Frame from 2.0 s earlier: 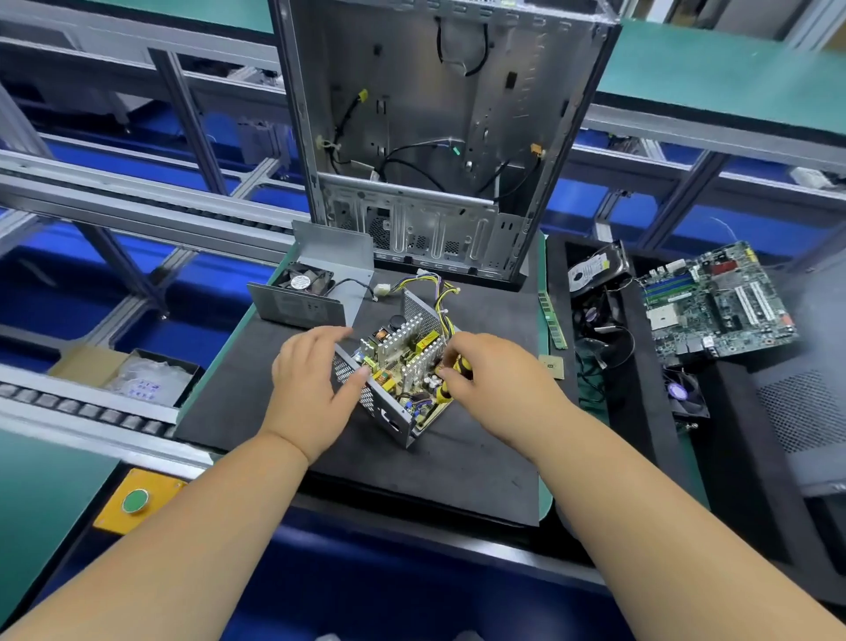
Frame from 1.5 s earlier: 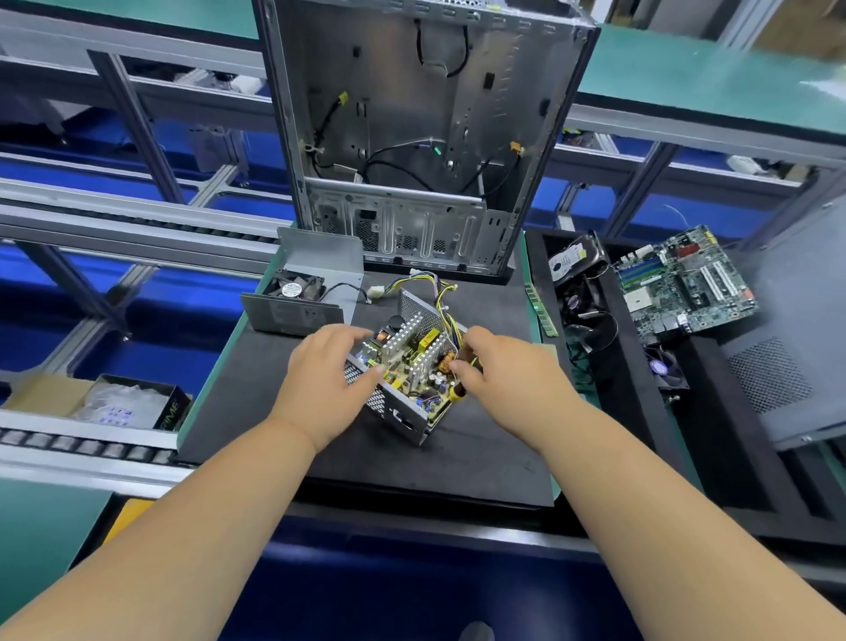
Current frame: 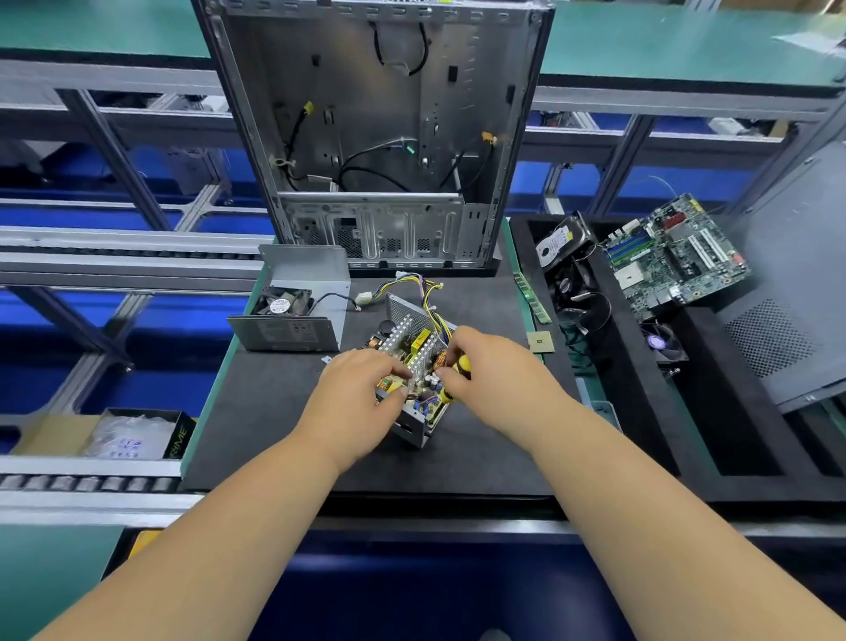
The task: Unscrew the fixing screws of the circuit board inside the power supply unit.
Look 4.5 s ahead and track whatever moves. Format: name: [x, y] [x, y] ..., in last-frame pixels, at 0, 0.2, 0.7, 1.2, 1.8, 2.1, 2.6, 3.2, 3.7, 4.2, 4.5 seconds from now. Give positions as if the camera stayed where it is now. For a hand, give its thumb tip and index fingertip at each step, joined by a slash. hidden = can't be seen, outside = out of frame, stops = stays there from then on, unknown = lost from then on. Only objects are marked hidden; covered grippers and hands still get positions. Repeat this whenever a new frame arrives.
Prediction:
yellow and black screwdriver: [461, 363] [458, 373] [465, 359] [508, 346] [652, 331] [722, 339] [703, 371] [674, 382] [669, 384] stops
power supply circuit board with wires: [412, 363] [414, 364] [415, 366] [425, 366] [389, 368] [389, 368] [389, 368] [389, 368] [389, 368] [408, 372] [416, 371]
gray metal power supply base: [408, 389] [409, 389] [410, 390] [412, 390] [369, 384] [369, 384] [369, 384] [369, 384] [369, 384] [396, 386] [399, 384]
left hand: [402, 388]/[409, 377] [402, 388]/[410, 376] [402, 387]/[411, 376] [431, 375]/[441, 361] [549, 362]/[547, 370] [618, 386]/[629, 384] [612, 384]/[621, 382] [578, 362]/[596, 355] [490, 335]/[508, 327] [368, 319]/[368, 288] [385, 314]/[396, 281]
right hand: [437, 366]/[452, 360] [444, 380]/[450, 362] [449, 370]/[452, 358] [511, 342]/[511, 335] [666, 318]/[673, 325] [746, 339]/[744, 351] [701, 385]/[713, 383] [664, 404]/[682, 393] [622, 367]/[643, 354] [454, 330]/[466, 319] [477, 333]/[468, 326]

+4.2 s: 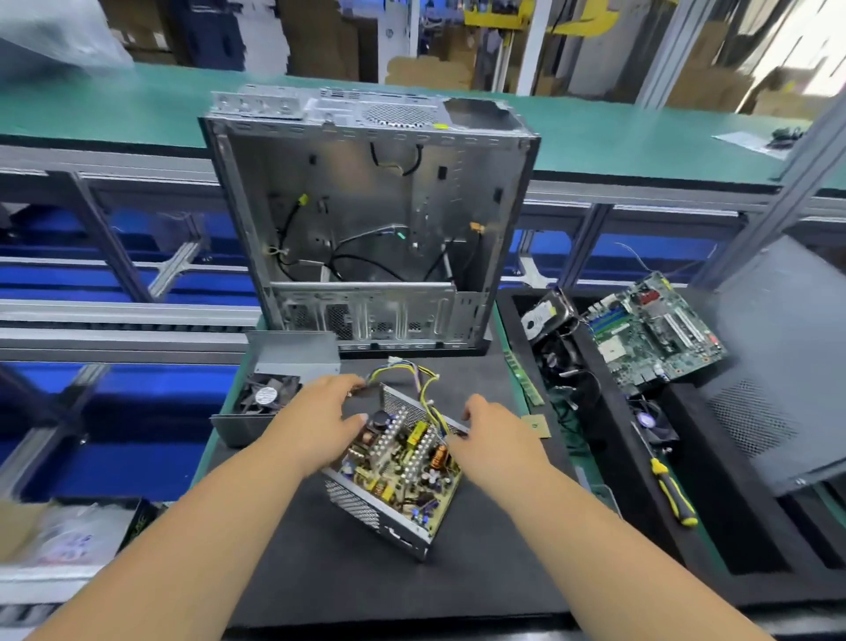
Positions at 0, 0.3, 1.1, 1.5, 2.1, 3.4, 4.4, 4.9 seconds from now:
power supply circuit board with wires: [402, 464] [410, 461] [473, 470] [472, 470] [478, 477] [500, 407] [520, 402] [493, 416]
gray metal power supply base: [391, 484] [394, 481] [485, 486] [481, 480] [488, 484] [487, 490] [397, 435] [393, 410]
left hand: [363, 415]/[363, 380] [381, 409]/[390, 371] [435, 442]/[434, 436] [433, 379]/[449, 360] [467, 393]/[445, 361] [449, 405]/[449, 401] [352, 379]/[354, 361] [352, 364]/[354, 336]
right hand: [454, 428]/[465, 414] [476, 428]/[466, 419] [471, 430]/[477, 388] [472, 468]/[483, 408] [479, 464]/[486, 409] [529, 392]/[511, 384] [530, 392]/[519, 359] [499, 413]/[489, 373]

